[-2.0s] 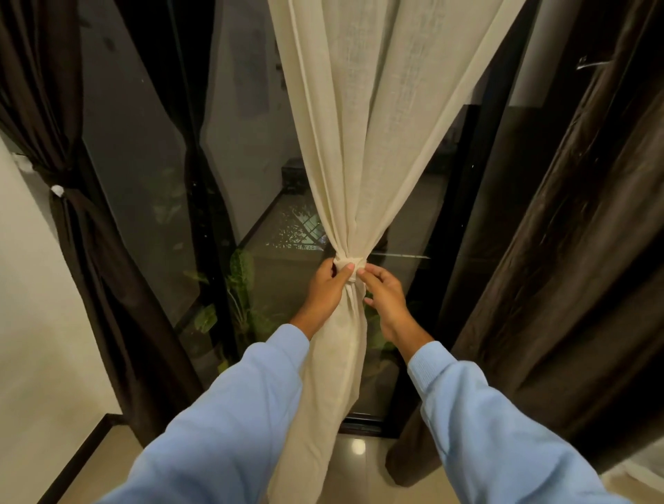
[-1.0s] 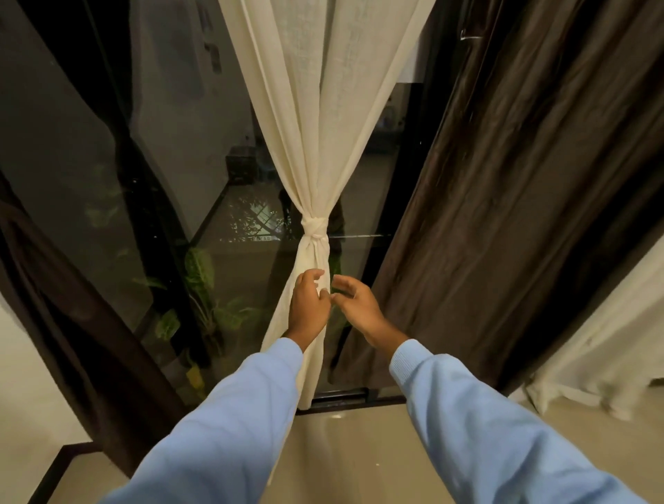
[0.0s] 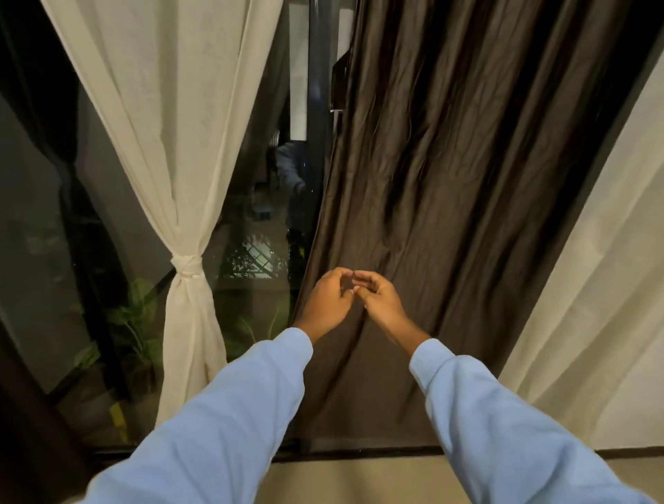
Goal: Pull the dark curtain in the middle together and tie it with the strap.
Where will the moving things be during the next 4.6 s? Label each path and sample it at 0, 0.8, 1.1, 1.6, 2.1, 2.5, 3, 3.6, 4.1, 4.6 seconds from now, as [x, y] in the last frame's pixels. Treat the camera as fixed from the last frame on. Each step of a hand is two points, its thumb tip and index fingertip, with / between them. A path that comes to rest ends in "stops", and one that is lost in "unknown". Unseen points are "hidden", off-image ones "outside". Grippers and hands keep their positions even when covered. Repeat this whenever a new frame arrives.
dark brown satin curtain: [451, 208] [463, 122] [471, 114] [475, 94] [471, 99] [477, 101] [478, 98] [478, 90] [480, 87] [471, 85]
left hand: [350, 291]/[353, 274] [373, 63]/[362, 46] [408, 53]/[398, 49] [445, 70]/[447, 62] [453, 75]/[449, 95] [459, 71]/[450, 94] [454, 85]/[452, 88] [473, 69]/[475, 84] [476, 86]/[481, 81] [473, 85]/[471, 77]
right hand: [357, 292]/[353, 277] [366, 94]/[370, 83] [413, 78]/[418, 74] [498, 80]/[503, 68] [447, 102]/[446, 93] [442, 104]/[442, 99] [464, 107]/[460, 96] [545, 84]/[549, 84] [519, 78]/[528, 60] [477, 102]/[481, 68]

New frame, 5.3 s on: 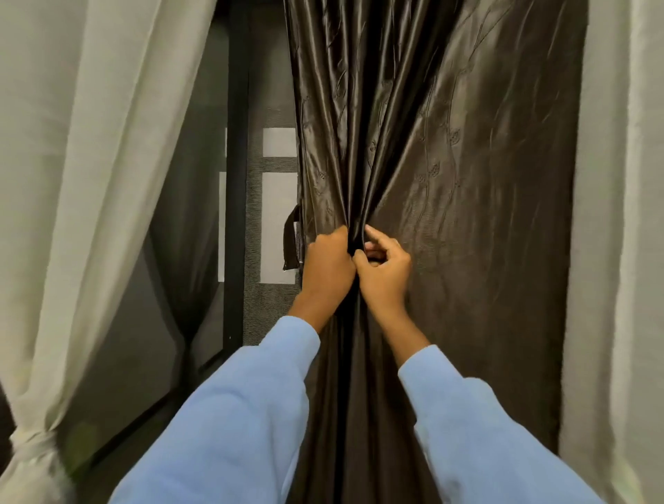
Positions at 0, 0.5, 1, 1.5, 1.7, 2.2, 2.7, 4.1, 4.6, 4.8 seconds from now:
dark brown satin curtain: [415, 234] [411, 229] [412, 225] [427, 231] [421, 231] [409, 222] [404, 226] [383, 214] [388, 211] [387, 209]
left hand: [344, 245]/[347, 240] [363, 221]/[344, 253] [358, 228]/[351, 245] [360, 239]/[362, 251] [363, 239]/[369, 253] [371, 243]/[376, 243] [370, 242]/[372, 243] [375, 234]/[372, 249] [384, 228]/[384, 250] [397, 219]/[382, 244]
right hand: [361, 252]/[367, 225] [353, 252]/[345, 247] [362, 262]/[355, 254] [469, 231]/[539, 218] [491, 235]/[525, 231] [436, 219]/[446, 216] [433, 231]/[434, 184] [390, 235]/[387, 227] [386, 240]/[387, 227] [385, 243]/[380, 238]

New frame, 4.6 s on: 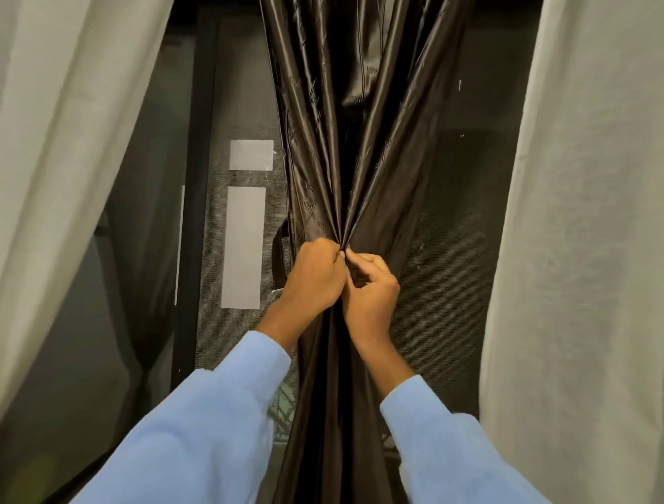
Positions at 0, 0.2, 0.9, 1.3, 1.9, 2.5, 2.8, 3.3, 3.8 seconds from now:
dark brown satin curtain: [344, 229] [343, 227] [347, 237] [334, 235] [321, 216] [326, 196] [326, 196] [328, 189] [326, 190]
dark brown fabric strap: [279, 257] [279, 257] [279, 257] [279, 257] [279, 257] [251, 242] [292, 229] [301, 206] [294, 207]
left hand: [339, 249]/[337, 275] [355, 238]/[336, 267] [337, 250]/[328, 268] [341, 255]/[334, 264] [333, 264]/[332, 270] [255, 228]/[258, 233] [290, 227]/[288, 236] [332, 223]/[329, 230] [288, 201]/[306, 232]
right hand: [343, 263]/[345, 248] [341, 266]/[336, 260] [403, 255]/[412, 246] [362, 245]/[367, 233] [325, 231]/[323, 200] [347, 217]/[335, 190] [337, 217]/[332, 189] [324, 228]/[327, 188] [339, 204]/[336, 203]

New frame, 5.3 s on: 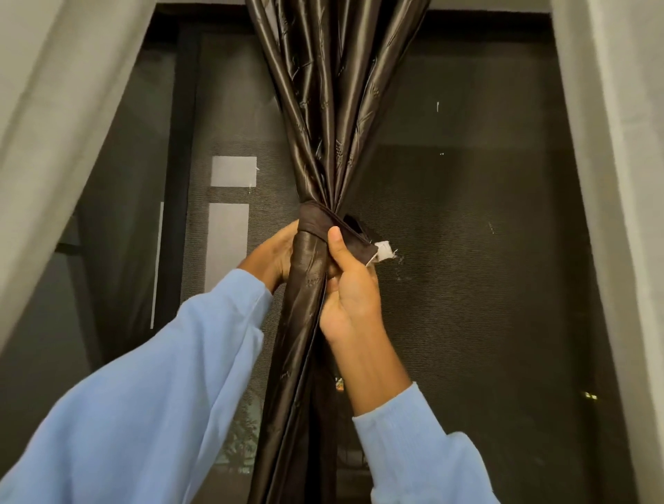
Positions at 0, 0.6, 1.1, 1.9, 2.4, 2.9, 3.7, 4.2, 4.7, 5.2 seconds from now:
dark brown satin curtain: [322, 213] [322, 214] [315, 230] [315, 239] [310, 231] [316, 233] [317, 226] [311, 232] [308, 231] [312, 239]
dark brown fabric strap: [327, 223] [325, 222] [322, 228] [321, 252] [315, 242] [316, 236] [321, 215] [314, 215] [317, 228] [314, 232]
left hand: [383, 251]/[377, 273] [307, 172]/[312, 192] [327, 206]/[322, 213] [316, 230]/[328, 239] [322, 227]/[305, 207] [323, 208]/[331, 208] [310, 218]/[315, 211] [299, 210]/[302, 204] [304, 218]/[308, 217] [308, 215]/[310, 214]
right hand: [322, 233]/[329, 230] [330, 239]/[338, 219] [328, 246]/[332, 227] [319, 257]/[318, 241] [316, 260]/[310, 238] [318, 264]/[310, 256] [329, 211]/[318, 207] [318, 194]/[326, 191] [310, 244]/[314, 224] [331, 235]/[314, 245]

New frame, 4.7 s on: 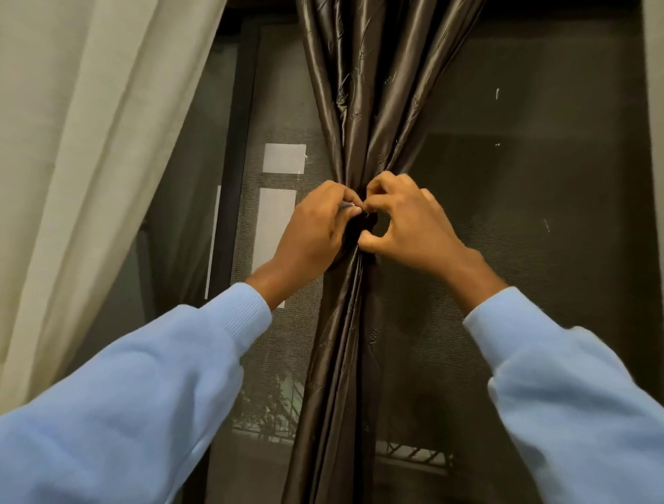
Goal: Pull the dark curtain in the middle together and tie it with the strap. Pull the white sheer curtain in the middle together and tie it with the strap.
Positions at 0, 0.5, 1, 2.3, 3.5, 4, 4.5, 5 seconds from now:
dark brown satin curtain: [355, 218] [359, 226] [355, 220] [356, 218] [354, 326] [348, 437] outside outside
left hand: [353, 206]/[356, 204] [356, 203]/[358, 202] [347, 201]/[347, 205] [358, 189]/[350, 178] [318, 409]/[323, 390] outside outside outside
right hand: [356, 231]/[360, 212] [376, 224]/[360, 232] [378, 243]/[366, 247] [368, 241]/[360, 255] [324, 451]/[336, 428] outside outside outside

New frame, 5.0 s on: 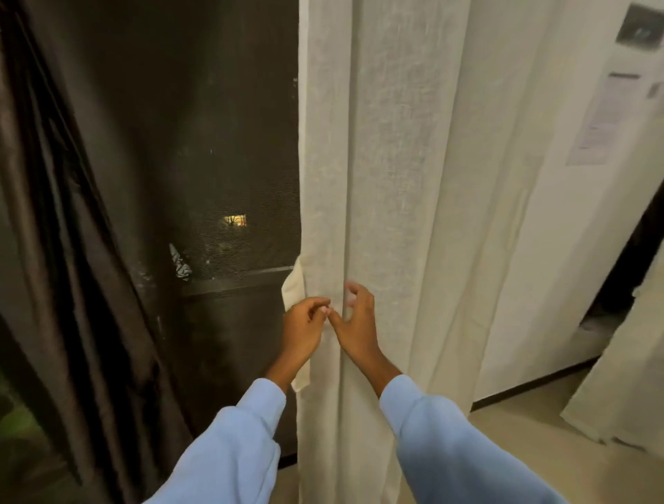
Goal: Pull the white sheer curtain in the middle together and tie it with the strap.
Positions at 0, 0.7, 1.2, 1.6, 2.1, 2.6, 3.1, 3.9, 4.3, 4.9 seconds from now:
white sheer curtain: [415, 239] [399, 223] [397, 231] [400, 227] [391, 233] [394, 255] [397, 251] [396, 236] [378, 236] [382, 237]
white fabric strap: [294, 291] [316, 255] [365, 313] [367, 320] [335, 274] [331, 282] [351, 274] [373, 276] [363, 278] [331, 270]
left hand: [323, 307]/[330, 299] [315, 267]/[312, 265] [365, 273]/[349, 271] [366, 277]/[364, 276] [333, 269]/[332, 266] [336, 273]/[336, 272] [347, 273]/[353, 283] [368, 268]/[362, 263] [362, 271]/[355, 263] [332, 268]/[328, 268]
right hand: [327, 308]/[344, 286] [343, 278]/[348, 288] [361, 290]/[350, 283] [394, 277]/[402, 264] [377, 264]/[382, 267] [342, 284]/[335, 281] [351, 290]/[347, 285] [381, 284]/[381, 276] [382, 261]/[396, 257] [366, 277]/[371, 273]

